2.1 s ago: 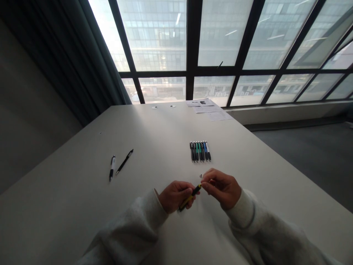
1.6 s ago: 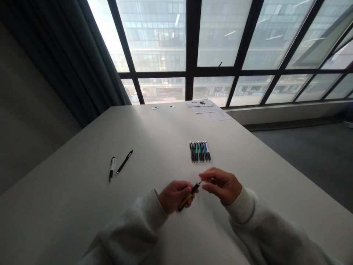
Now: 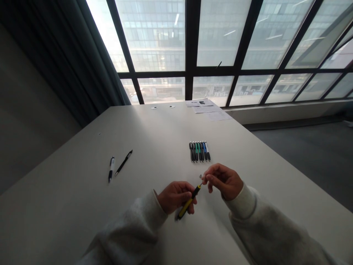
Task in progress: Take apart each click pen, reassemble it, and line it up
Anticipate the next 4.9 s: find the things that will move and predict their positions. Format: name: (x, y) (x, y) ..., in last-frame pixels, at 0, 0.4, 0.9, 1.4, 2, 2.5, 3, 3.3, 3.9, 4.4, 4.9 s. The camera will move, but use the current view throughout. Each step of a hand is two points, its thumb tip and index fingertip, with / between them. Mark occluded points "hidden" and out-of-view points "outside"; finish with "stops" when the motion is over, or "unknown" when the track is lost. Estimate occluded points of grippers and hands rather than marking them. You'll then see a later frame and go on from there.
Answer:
yellow click pen with black grip: (189, 202) (189, 202) (189, 202) (189, 202) (187, 196) (186, 204) (186, 203) (186, 204) (186, 209) (187, 206) (184, 208)
silver pen tip cone: (200, 176) (200, 176) (200, 176) (200, 176) (200, 178) (204, 177) (203, 179) (201, 184) (203, 193) (205, 189) hidden
left hand: (191, 194)/(194, 194) (191, 194)/(194, 194) (191, 193)/(194, 194) (191, 193)/(194, 193) (188, 186)/(192, 186) (192, 191)/(194, 191) (192, 191)/(194, 192) (192, 191)/(194, 193) (195, 198)/(196, 198) (195, 196)/(196, 196) (195, 199)/(194, 196)
right hand: (208, 177)/(208, 176) (207, 178)/(207, 176) (206, 179)/(206, 177) (201, 189)/(200, 182) (200, 180)/(200, 179) (206, 179)/(203, 175) (205, 181)/(202, 177) (202, 185)/(199, 183) (201, 184)/(207, 196) (202, 183)/(206, 193) (200, 189)/(206, 197)

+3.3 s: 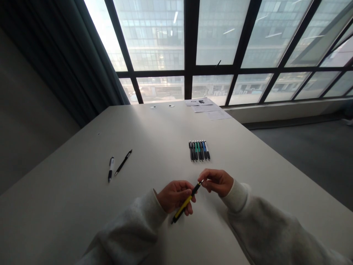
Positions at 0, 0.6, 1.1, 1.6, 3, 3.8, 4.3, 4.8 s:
yellow click pen with black grip: (186, 203) (186, 208) (187, 205) (184, 207) (181, 177) (173, 171) (173, 164) (188, 167)
silver pen tip cone: (201, 183) (202, 192) (204, 188) hidden hidden hidden hidden hidden
left hand: (191, 190)/(193, 192) (195, 197)/(196, 197) (195, 195)/(196, 195) (195, 198)/(194, 195) (168, 164)/(177, 170) (177, 145)/(172, 157) (173, 135)/(173, 152) (188, 150)/(187, 150)
right hand: (202, 184)/(199, 182) (201, 183)/(207, 195) (202, 182)/(205, 191) (200, 188)/(206, 196) (194, 184)/(201, 198) (191, 186)/(181, 205) (192, 183)/(185, 198) (188, 185)/(188, 193)

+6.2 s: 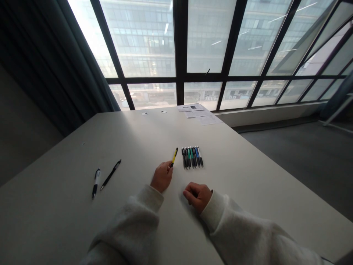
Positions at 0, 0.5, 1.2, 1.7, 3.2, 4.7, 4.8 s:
yellow click pen with black grip: (174, 158) (175, 160) (175, 159) (177, 158) (181, 157) (178, 159) (178, 159)
black click pen: (110, 175) (110, 175) (110, 175) (110, 175) (110, 175) (119, 167) (130, 162)
left hand: (173, 168)/(176, 163) (171, 166)/(176, 165) (176, 170)/(177, 163) (180, 167)/(181, 166) (182, 169)/(183, 164) (119, 169)/(120, 170) (127, 166)/(130, 164)

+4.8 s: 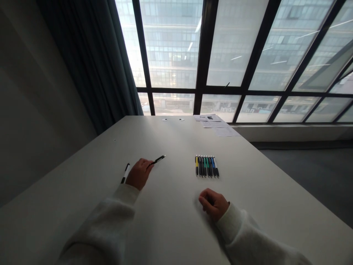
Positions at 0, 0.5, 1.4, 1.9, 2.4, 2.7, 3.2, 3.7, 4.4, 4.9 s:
black click pen: (156, 161) (207, 150) (233, 144) (232, 146) (234, 148) (236, 150) (231, 154) (230, 157) (230, 163) (229, 164)
left hand: (153, 165)/(154, 163) (189, 161)/(188, 151) (167, 152)/(164, 155) (166, 155)/(163, 155) (167, 156)/(164, 156) (165, 159)/(168, 163) (165, 158)/(167, 178) (167, 156)/(167, 187) (165, 159)/(164, 193) (166, 158)/(166, 193)
right hand: (198, 197)/(200, 200) (225, 150)/(226, 149) (255, 158)/(257, 151) (250, 158)/(249, 152) (252, 156)/(246, 158) (256, 156)/(248, 166) (254, 157)/(247, 175) (250, 158)/(250, 183) (250, 160)/(255, 190) (249, 160)/(254, 190)

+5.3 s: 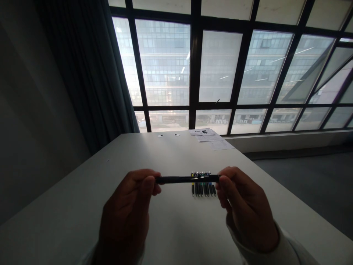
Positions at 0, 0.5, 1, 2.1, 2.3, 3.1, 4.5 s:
black click pen: (188, 179) (179, 177) (175, 203) (190, 197) (190, 195) (190, 197) (180, 195)
left hand: (152, 178)/(154, 178) (151, 176)/(142, 166) (170, 182)/(175, 179) (189, 201)/(196, 198) (189, 201)/(196, 198) (191, 203)/(196, 197) (186, 196)/(191, 193)
right hand: (221, 180)/(219, 189) (214, 185)/(212, 181) (184, 224)/(190, 216) (202, 201)/(194, 200) (199, 200)/(198, 196) (199, 197)/(199, 200) (196, 192)/(196, 193)

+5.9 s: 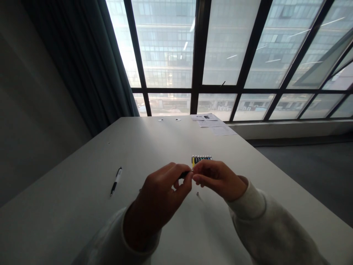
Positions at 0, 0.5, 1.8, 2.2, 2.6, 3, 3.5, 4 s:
black click pen: (183, 175) (170, 181) (169, 180) (168, 181) (168, 181) (168, 181) (167, 181) (169, 186)
left hand: (190, 176)/(193, 175) (195, 184)/(201, 178) (192, 179)/(192, 178) (191, 180)/(191, 178) (191, 179)/(191, 178) (191, 180)/(191, 178) (191, 178)/(191, 178) (195, 179)/(190, 187)
right hand: (194, 181)/(193, 177) (198, 179)/(198, 181) (206, 195)/(202, 194) (204, 197)/(201, 195) (203, 199)/(204, 201) (205, 201)/(206, 203) (200, 193)/(208, 197) (199, 179)/(197, 173)

